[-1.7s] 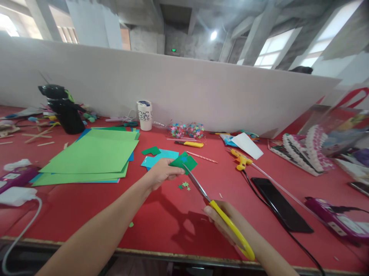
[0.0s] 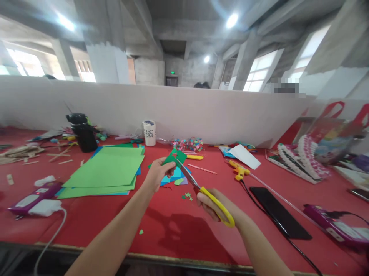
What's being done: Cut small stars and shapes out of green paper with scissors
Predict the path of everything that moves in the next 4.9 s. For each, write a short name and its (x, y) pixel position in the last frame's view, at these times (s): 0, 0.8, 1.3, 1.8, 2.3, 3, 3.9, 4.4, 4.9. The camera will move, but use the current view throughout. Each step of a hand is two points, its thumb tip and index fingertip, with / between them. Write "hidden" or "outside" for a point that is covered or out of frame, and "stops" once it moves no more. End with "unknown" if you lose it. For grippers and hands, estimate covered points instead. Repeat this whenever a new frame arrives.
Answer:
yellow-and-red-handled scissors: (201, 189) (225, 235) (237, 247) (230, 248) (238, 263) (237, 258) (226, 250) (212, 251) (197, 260)
dark green paper with star cutout: (175, 159) (186, 174) (196, 184) (191, 179) (200, 187) (202, 189) (202, 192) (167, 196) (147, 196)
left hand: (177, 164)/(174, 168) (189, 183)/(189, 191) (204, 194)/(202, 204) (199, 190)/(198, 200) (208, 201)/(209, 212) (212, 207)/(212, 217) (209, 212)/(204, 218) (177, 205)/(172, 206) (153, 209)/(151, 208)
right hand: (195, 193)/(200, 206) (236, 265)/(215, 254) outside/(217, 262) (230, 270)/(220, 270) outside outside (204, 258)/(220, 255) outside/(208, 268) outside

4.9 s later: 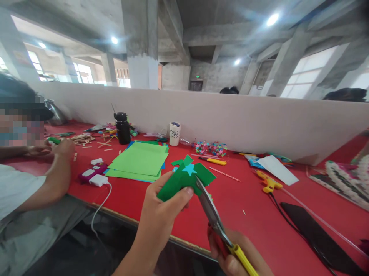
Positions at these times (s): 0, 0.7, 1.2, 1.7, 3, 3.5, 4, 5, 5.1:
yellow-and-red-handled scissors: (224, 236) (243, 245) (241, 244) (243, 246) hidden hidden hidden hidden hidden
dark green paper with star cutout: (186, 177) (211, 179) (209, 180) (208, 180) (209, 174) (210, 171) (193, 156) hidden hidden
left hand: (191, 187)/(188, 187) (217, 188)/(215, 187) (217, 188)/(216, 190) (213, 188)/(212, 189) (203, 185)/(209, 176) (201, 181)/(211, 173) (183, 167)/(192, 156) unknown
right hand: (226, 258)/(221, 265) (248, 264)/(228, 263) (239, 259)/(226, 259) (242, 258)/(234, 268) unknown

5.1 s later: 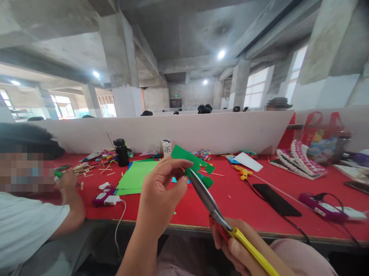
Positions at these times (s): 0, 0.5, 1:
right hand: (228, 240)/(222, 252) (225, 234)/(219, 247) (224, 230)/(225, 245)

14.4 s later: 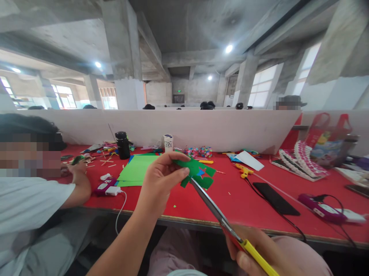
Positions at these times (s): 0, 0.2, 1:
yellow-and-red-handled scissors: hidden (244, 227) (222, 179)
dark green paper with star cutout: (195, 171) (186, 167) (198, 185)
left hand: (190, 167)/(187, 156) (186, 165)/(176, 151) (203, 187)/(203, 187)

